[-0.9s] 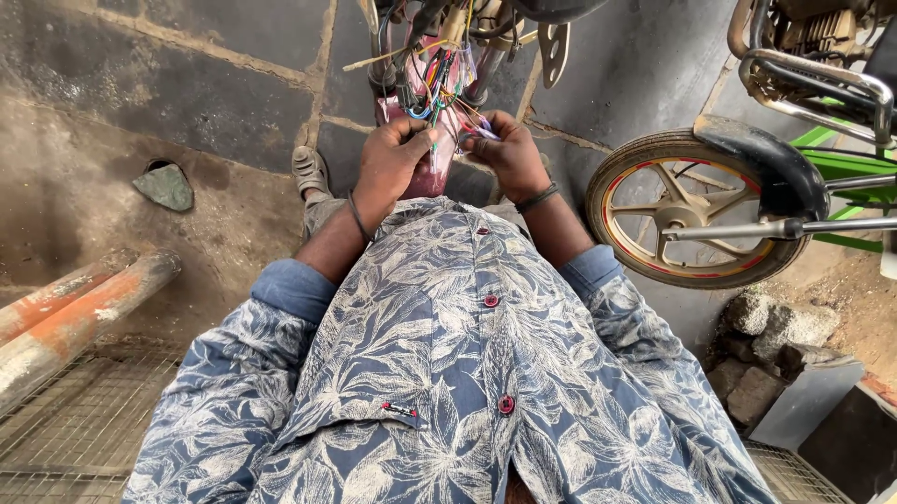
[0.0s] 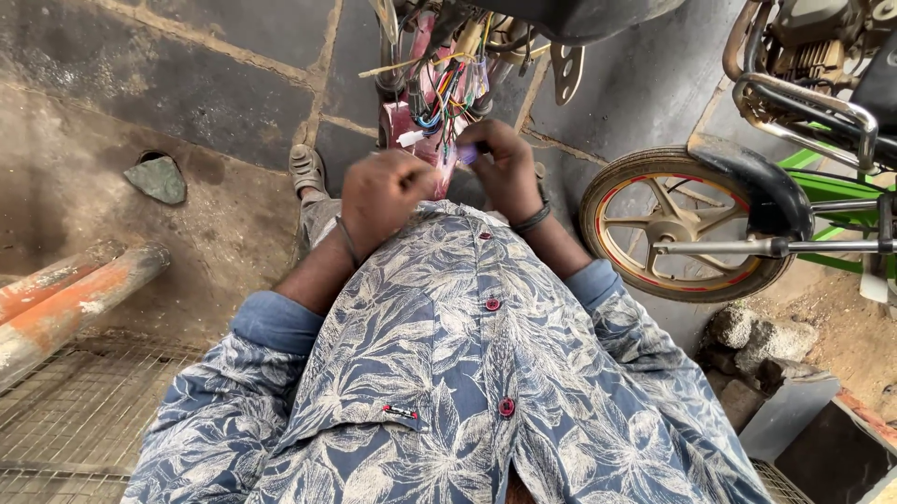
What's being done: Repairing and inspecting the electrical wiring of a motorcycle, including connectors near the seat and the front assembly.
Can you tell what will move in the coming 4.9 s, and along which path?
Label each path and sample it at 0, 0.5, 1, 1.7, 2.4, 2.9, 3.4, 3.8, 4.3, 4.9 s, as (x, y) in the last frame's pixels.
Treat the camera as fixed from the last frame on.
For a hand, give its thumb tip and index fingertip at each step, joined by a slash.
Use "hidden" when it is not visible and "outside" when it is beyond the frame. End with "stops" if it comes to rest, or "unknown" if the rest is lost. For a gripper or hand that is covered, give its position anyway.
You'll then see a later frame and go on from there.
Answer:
multicolored wiring harness with connectors: (448, 101) (460, 100) (453, 99) (450, 107) (447, 109) (447, 106) (445, 110) (414, 148) (421, 116) (419, 109)
left hand: (433, 171)/(422, 170) (432, 146)/(432, 132) (394, 125)/(410, 120) (388, 144)/(407, 135) (375, 143)/(408, 148) (391, 151)/(412, 146) (398, 159)/(413, 151) (405, 167)/(413, 148) (359, 112)/(381, 121) (363, 98)/(395, 114)
right hand: (458, 151)/(459, 145) (522, 113)/(519, 104) (519, 113)/(515, 103) (506, 128)/(504, 112) (495, 147)/(491, 124) (488, 150)/(485, 127) (466, 167)/(468, 139) (387, 152)/(370, 92) (441, 127)/(420, 94) (412, 110)/(404, 99)

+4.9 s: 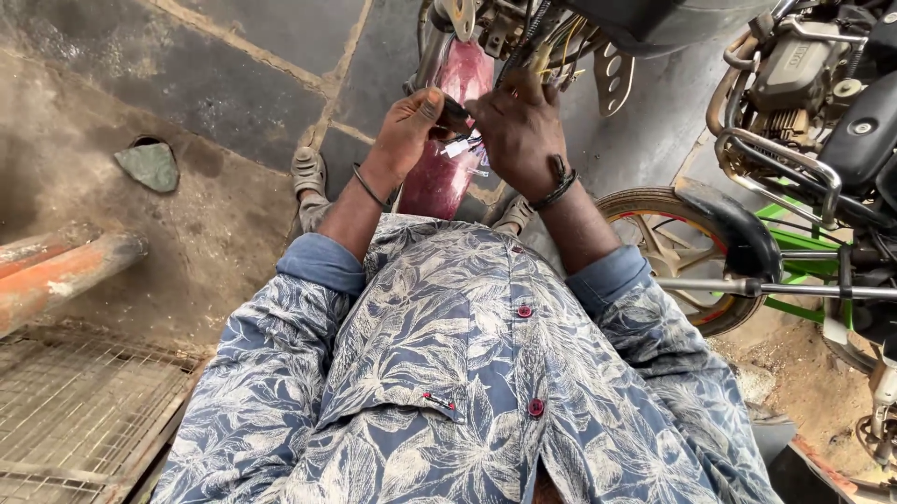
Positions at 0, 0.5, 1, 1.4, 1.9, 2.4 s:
multicolored wiring harness with connectors: (484, 115) (504, 124) (517, 119) (508, 124) stops
black sheathed cable: hidden (476, 36) (482, 46) (494, 70) stops
left hand: (436, 97)/(457, 118) (479, 45)/(457, 56) (468, 84)/(460, 75) (472, 113)/(474, 107) (487, 127)/(482, 110) (480, 126)/(475, 114)
right hand: (478, 115)/(472, 103) (495, 146)/(495, 133) (503, 135)/(503, 124) (508, 134)/(515, 123) (498, 144)/(500, 126) (493, 145)/(495, 123)

